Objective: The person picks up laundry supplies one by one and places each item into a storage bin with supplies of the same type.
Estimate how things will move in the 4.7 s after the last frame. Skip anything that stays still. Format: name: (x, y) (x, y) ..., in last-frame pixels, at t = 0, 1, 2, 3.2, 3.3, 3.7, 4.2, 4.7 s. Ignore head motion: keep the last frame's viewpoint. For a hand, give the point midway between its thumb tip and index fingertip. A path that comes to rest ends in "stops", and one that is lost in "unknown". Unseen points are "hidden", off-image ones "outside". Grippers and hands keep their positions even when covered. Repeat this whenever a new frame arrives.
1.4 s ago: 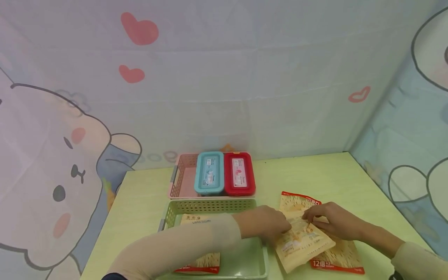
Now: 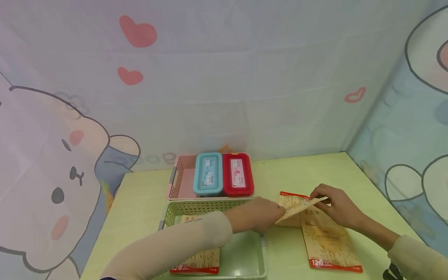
yellow laundry pouch with red stripe: (300, 208) (292, 190) (287, 166) (276, 157) (275, 157) (270, 158) (268, 159) (264, 160)
left hand: (269, 216) (271, 199) (265, 172) (251, 164) (250, 163) (246, 165) (246, 165) (241, 161)
right hand: (304, 199) (305, 184) (303, 169) (291, 163) (291, 163) (287, 164) (285, 164) (281, 163)

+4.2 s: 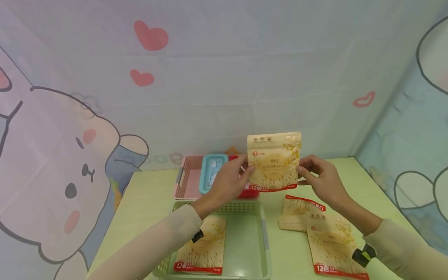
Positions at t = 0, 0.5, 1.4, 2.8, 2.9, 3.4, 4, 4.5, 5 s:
yellow laundry pouch with red stripe: (274, 162) (270, 163) (256, 175) (243, 199) (243, 201) (237, 213) (235, 218) (234, 222) (232, 230)
left hand: (251, 167) (246, 163) (234, 165) (225, 181) (224, 184) (220, 195) (217, 196) (218, 200) (219, 209)
right hand: (290, 167) (286, 166) (272, 174) (261, 190) (260, 192) (256, 202) (253, 207) (252, 209) (252, 217)

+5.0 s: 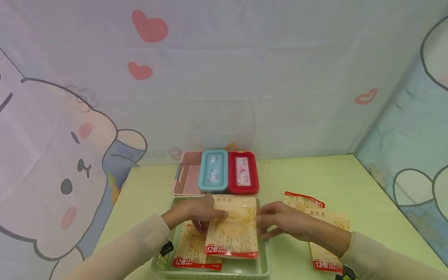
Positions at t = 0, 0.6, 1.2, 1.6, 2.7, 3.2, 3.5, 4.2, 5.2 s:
yellow laundry pouch with red stripe: (232, 227) (232, 231) (231, 233) (232, 236) (235, 237) (235, 238) (235, 239) stops
left hand: (219, 206) (219, 217) (219, 221) (221, 224) (222, 222) (222, 221) (221, 220) (222, 221) (224, 214)
right hand: (252, 214) (250, 213) (243, 215) (240, 221) (233, 225) (232, 226) (232, 226) (233, 226) (236, 220)

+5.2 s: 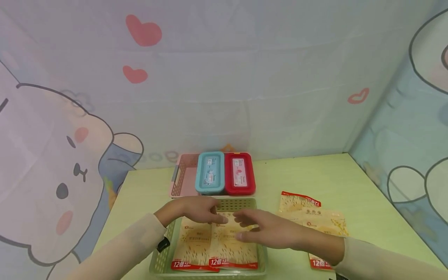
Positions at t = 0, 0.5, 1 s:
left hand: (222, 215) (233, 200) (232, 183)
right hand: (232, 220) (237, 202) (246, 187)

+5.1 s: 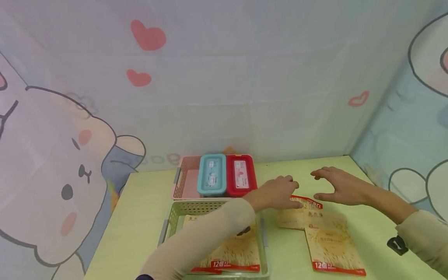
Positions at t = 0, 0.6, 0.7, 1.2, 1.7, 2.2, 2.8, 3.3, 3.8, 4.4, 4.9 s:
yellow laundry pouch with red stripe: (332, 243) (332, 243) (332, 243) (332, 243) (333, 244) (333, 242) (329, 240) (329, 237) (327, 231) (324, 229) (323, 222)
left hand: (293, 195) (296, 210) (294, 211) (301, 208) (300, 210) (298, 209) (296, 207) (294, 203) (296, 200) (296, 200) (294, 192)
right hand: (305, 183) (313, 197) (314, 200) (326, 211) (330, 215) (329, 209) (327, 208) (329, 203) stops

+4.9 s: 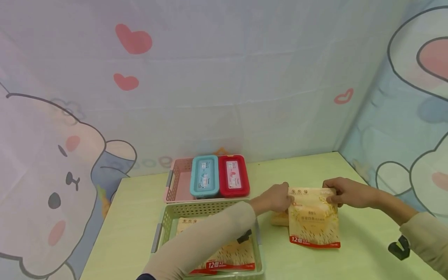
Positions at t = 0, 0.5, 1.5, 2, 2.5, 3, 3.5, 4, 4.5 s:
yellow laundry pouch with red stripe: (313, 217) (310, 214) (303, 198) (295, 191) (287, 181) (281, 181) (277, 176) (270, 177) (262, 175)
left hand: (286, 189) (283, 192) (277, 182) (270, 176) (263, 166) (258, 167) (255, 162) (249, 162) (241, 162)
right hand: (319, 196) (315, 193) (309, 179) (303, 174) (302, 170) (297, 171) (294, 166) (287, 165) (279, 162)

